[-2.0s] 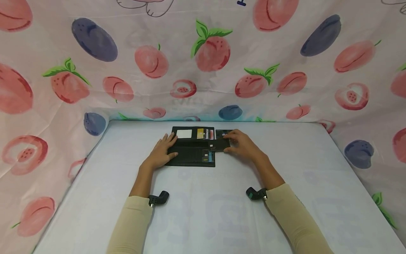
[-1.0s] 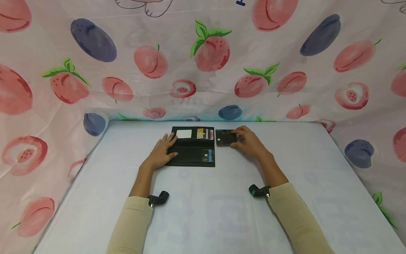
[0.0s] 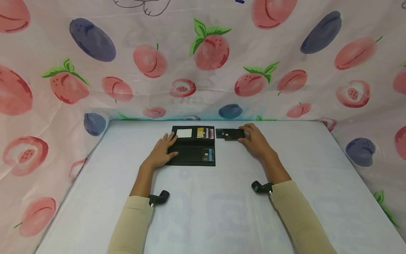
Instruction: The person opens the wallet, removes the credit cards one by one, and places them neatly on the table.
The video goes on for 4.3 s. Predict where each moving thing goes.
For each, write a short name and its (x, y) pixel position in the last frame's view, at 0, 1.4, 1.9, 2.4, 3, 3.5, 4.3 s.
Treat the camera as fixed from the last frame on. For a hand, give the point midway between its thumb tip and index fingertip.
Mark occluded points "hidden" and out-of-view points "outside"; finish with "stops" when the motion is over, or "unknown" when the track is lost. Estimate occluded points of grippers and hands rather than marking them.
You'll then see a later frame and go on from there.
plain black credit card: (235, 134) (243, 132) (245, 132) stops
right hand: (240, 133) (249, 131) stops

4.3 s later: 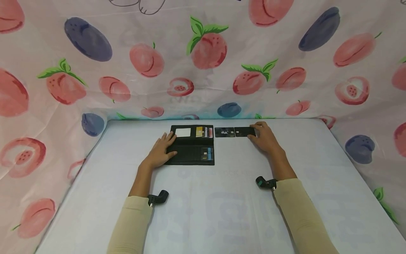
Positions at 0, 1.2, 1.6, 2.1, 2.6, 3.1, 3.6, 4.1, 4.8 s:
right hand: (250, 130) (236, 134) (227, 137) (215, 144) (207, 150) (206, 153) (206, 154) (208, 154) (210, 154)

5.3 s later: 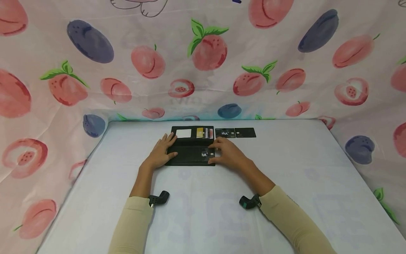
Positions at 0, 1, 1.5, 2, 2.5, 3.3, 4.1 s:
black VIP card: (207, 155) (211, 153) (214, 152) (217, 151) (221, 144) (232, 136) (240, 132)
right hand: (209, 155) (214, 154) (218, 152) (221, 150) (226, 143) (237, 135) (246, 131)

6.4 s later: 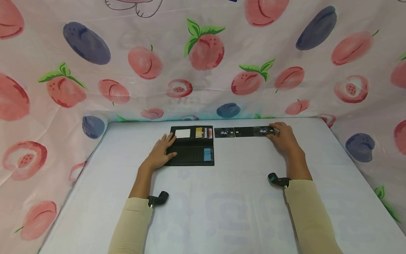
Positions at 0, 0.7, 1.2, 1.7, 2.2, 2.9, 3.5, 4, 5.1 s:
right hand: (270, 130) (271, 130) (271, 130) (269, 129) (261, 130) (244, 133) (233, 136) (224, 140) (207, 151)

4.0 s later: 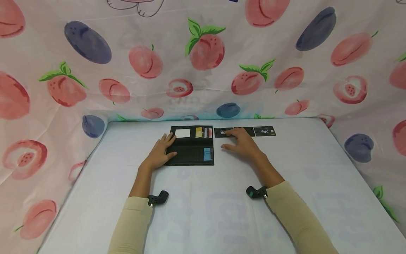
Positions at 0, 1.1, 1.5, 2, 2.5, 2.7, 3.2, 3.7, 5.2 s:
right hand: (224, 140) (207, 151) (207, 154) (207, 154) (208, 154) (209, 154) (212, 154) stops

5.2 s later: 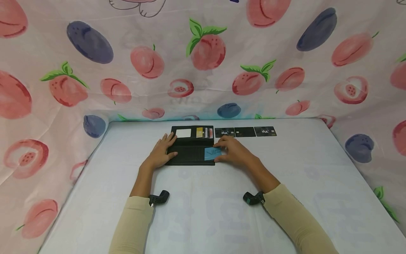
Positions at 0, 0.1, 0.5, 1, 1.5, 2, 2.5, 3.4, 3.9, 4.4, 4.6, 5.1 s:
blue credit card: (214, 153) (214, 153) (214, 153) (215, 153) (216, 153) (218, 152) (223, 148) (236, 143) (243, 139) (251, 137) (254, 136) (260, 135)
right hand: (214, 154) (215, 154) (216, 153) (218, 153) (219, 153) (222, 153) (226, 148) (240, 142) (247, 138) (255, 135) (257, 135) (263, 134)

